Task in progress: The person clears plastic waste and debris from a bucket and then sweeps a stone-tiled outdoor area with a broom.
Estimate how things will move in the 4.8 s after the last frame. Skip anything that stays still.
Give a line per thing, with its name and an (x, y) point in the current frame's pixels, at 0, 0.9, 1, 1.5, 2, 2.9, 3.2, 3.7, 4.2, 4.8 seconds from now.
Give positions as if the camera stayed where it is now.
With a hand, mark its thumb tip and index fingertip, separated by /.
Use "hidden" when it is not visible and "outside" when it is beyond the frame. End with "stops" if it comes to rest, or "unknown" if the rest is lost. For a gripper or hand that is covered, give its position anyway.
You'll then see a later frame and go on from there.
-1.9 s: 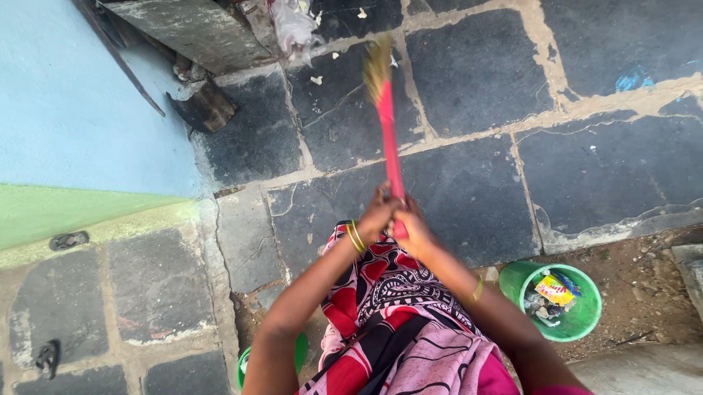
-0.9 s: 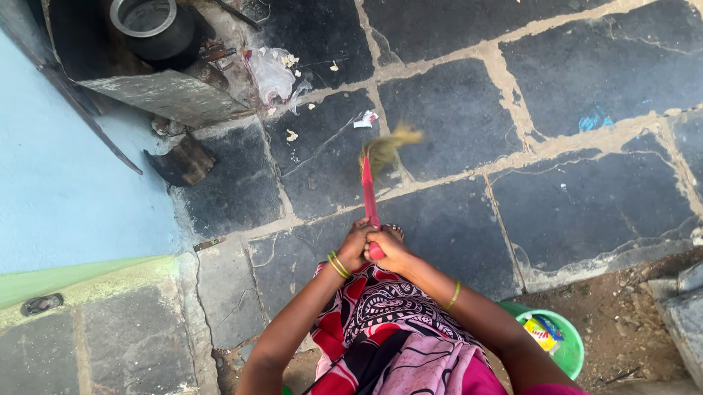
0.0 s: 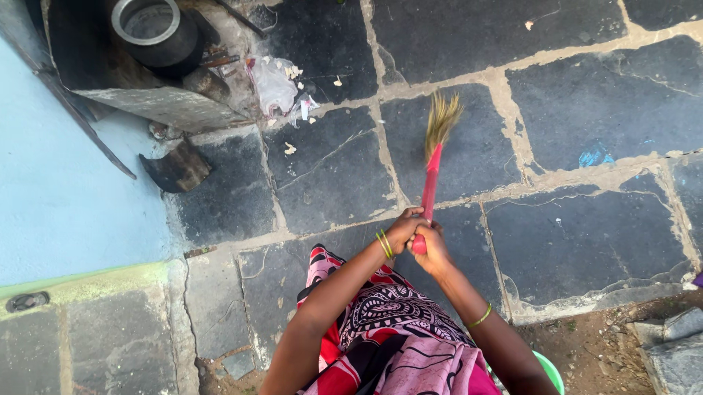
pink-handled grass broom: (433, 171) (376, 173) (384, 200) (289, 230) (262, 238) (272, 204) (276, 252) (290, 243) (359, 269) (445, 363)
left hand: (428, 221)/(423, 210) (388, 244)/(384, 229) (383, 263)/(385, 247) (299, 267)/(302, 255) (308, 334)/(318, 307) (311, 268)/(314, 256) (328, 305)/(333, 297) (315, 286)/(311, 269) (375, 332)/(371, 315) outside
right hand: (415, 227)/(418, 218) (373, 261)/(381, 240) (366, 276)/(379, 261) (279, 279)/(281, 271) (290, 360)/(309, 310) (303, 293)/(310, 260) (323, 327)/(334, 296) (309, 339)/(323, 301) (351, 383)/(363, 358) outside

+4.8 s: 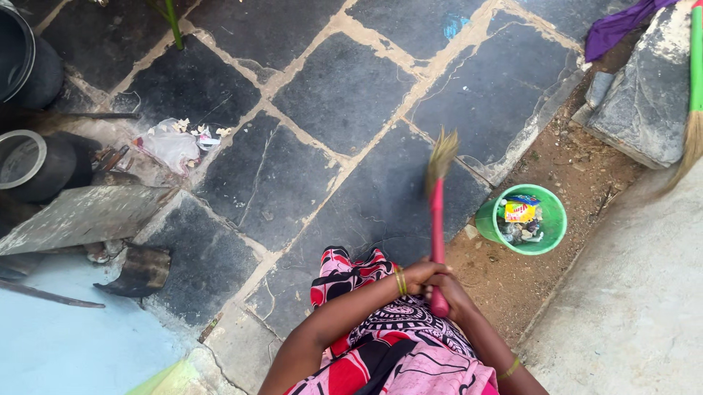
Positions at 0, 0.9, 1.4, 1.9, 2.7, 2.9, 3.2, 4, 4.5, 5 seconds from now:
pink-handled grass broom: (437, 217) (421, 179) (451, 182) (349, 149) (473, 117) (439, 103) (385, 89) (551, 66) (483, 47) (578, 17)
left hand: (450, 268)/(442, 263) (461, 248)/(440, 233) (453, 226)/(447, 223) (389, 180)/(380, 184) (464, 156)/(457, 153) (441, 144)/(430, 143) (425, 120)/(413, 125) (535, 111)/(520, 109) (499, 96)/(483, 97) (562, 78)/(544, 73)
right hand: (427, 280)/(426, 275) (445, 269)/(446, 255) (434, 236)/(432, 233) (385, 200)/(378, 197) (444, 160)/(442, 159) (426, 156)/(424, 157) (422, 133)/(419, 136) (523, 110)/(522, 108) (493, 104)/(484, 101) (558, 72)/(557, 72)

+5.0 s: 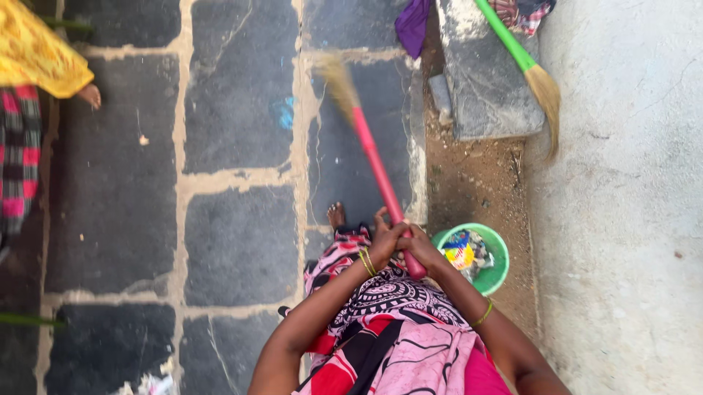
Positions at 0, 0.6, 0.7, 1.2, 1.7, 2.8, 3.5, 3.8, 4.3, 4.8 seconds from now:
pink-handled grass broom: (375, 161) (325, 130) (299, 123) (331, 69) (353, 40) outside outside outside outside outside
left hand: (404, 224)/(387, 211) (334, 180)/(329, 172) (322, 172)/(312, 166) (350, 132)/(337, 120) (364, 87)/(351, 87) outside outside outside outside outside
right hand: (397, 244)/(396, 231) (326, 197)/(323, 193) (317, 189)/(316, 185) (338, 145)/(343, 138) (353, 97)/(353, 94) outside outside outside outside outside

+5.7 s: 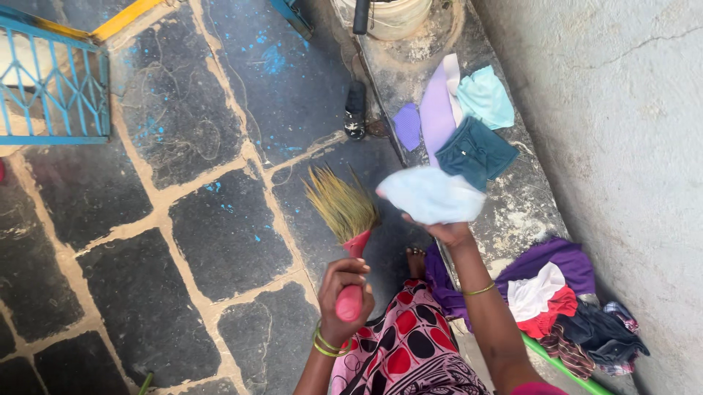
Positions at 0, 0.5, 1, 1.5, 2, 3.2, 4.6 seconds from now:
pink-handled grass broom: (355, 244) (346, 288) (339, 294) (318, 271) (356, 258) (395, 198) (302, 325)
pale blue-white cloth with pink trim: (433, 195) (403, 226) (359, 253) (366, 253) (429, 191) (443, 186) (443, 186)
dark teal shorts: (477, 153) (477, 153) (477, 153) (477, 153) (477, 153) (496, 166) (364, 246)
left hand: (369, 285)/(361, 281) (379, 325)/(372, 319) (394, 326)/(373, 290) (334, 289)/(321, 293) (373, 288)/(359, 266) (424, 241)/(412, 229) (329, 357)/(317, 353)
right hand: (454, 187)/(423, 178) (407, 224)/(393, 218) (373, 280)/(364, 236) (398, 253)/(399, 215) (438, 190)/(441, 181) (500, 178)/(511, 163) (358, 270)/(348, 251)

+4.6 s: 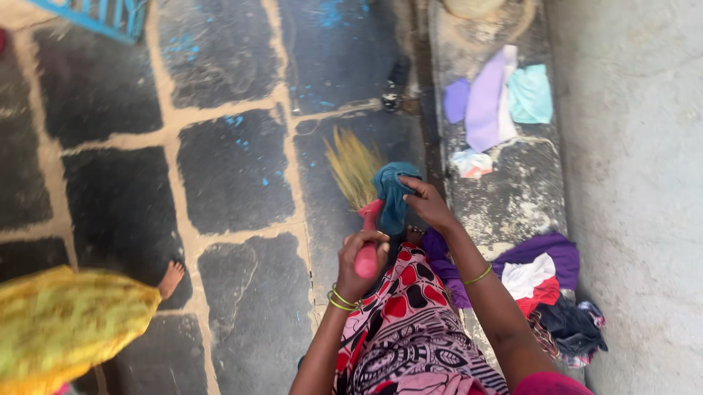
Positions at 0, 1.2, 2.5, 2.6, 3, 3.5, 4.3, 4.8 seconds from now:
pink-handled grass broom: (369, 213) (324, 252) (386, 244) (390, 246) (411, 212) (326, 313) (289, 379) outside
dark teal shorts: (394, 194) (372, 215) (523, 159) (523, 159) (523, 159) (523, 159) (523, 159) hidden
left hand: (385, 247)/(379, 238) (333, 265)/(319, 250) (450, 326)/(435, 297) (457, 339)/(443, 309) (415, 351)/(412, 322) outside/(360, 391) outside outside
right hand: (405, 198)/(398, 180) (394, 242)/(389, 224) (398, 264)/(389, 263) (405, 292)/(394, 276) (423, 272)/(424, 273) (392, 364)/(392, 334) outside/(366, 392) outside

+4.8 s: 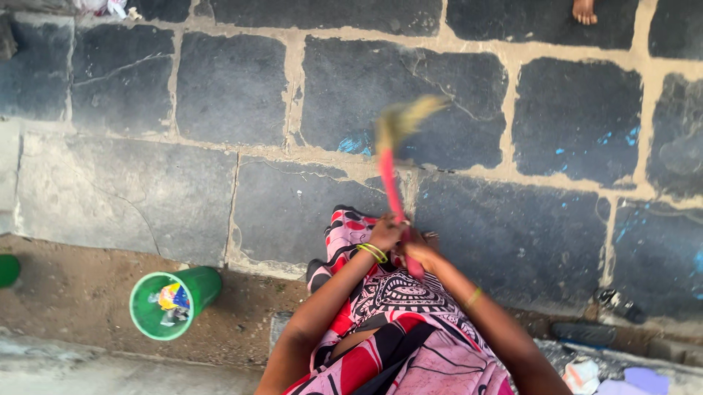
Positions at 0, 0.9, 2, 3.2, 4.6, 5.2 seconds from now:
pink-handled grass broom: (389, 181) (453, 193) (442, 161) (358, 157) (454, 204) (335, 171)
left hand: (405, 223)/(398, 219) (469, 236)/(466, 243) (434, 200)/(434, 207) (349, 193)/(356, 196) (433, 246)/(435, 238) (377, 219)/(364, 213)
right hand: (394, 247)/(394, 237) (448, 249)/(449, 246) (416, 205)/(416, 204) (335, 200)/(337, 198) (411, 246)/(414, 240) (377, 241)/(374, 216)

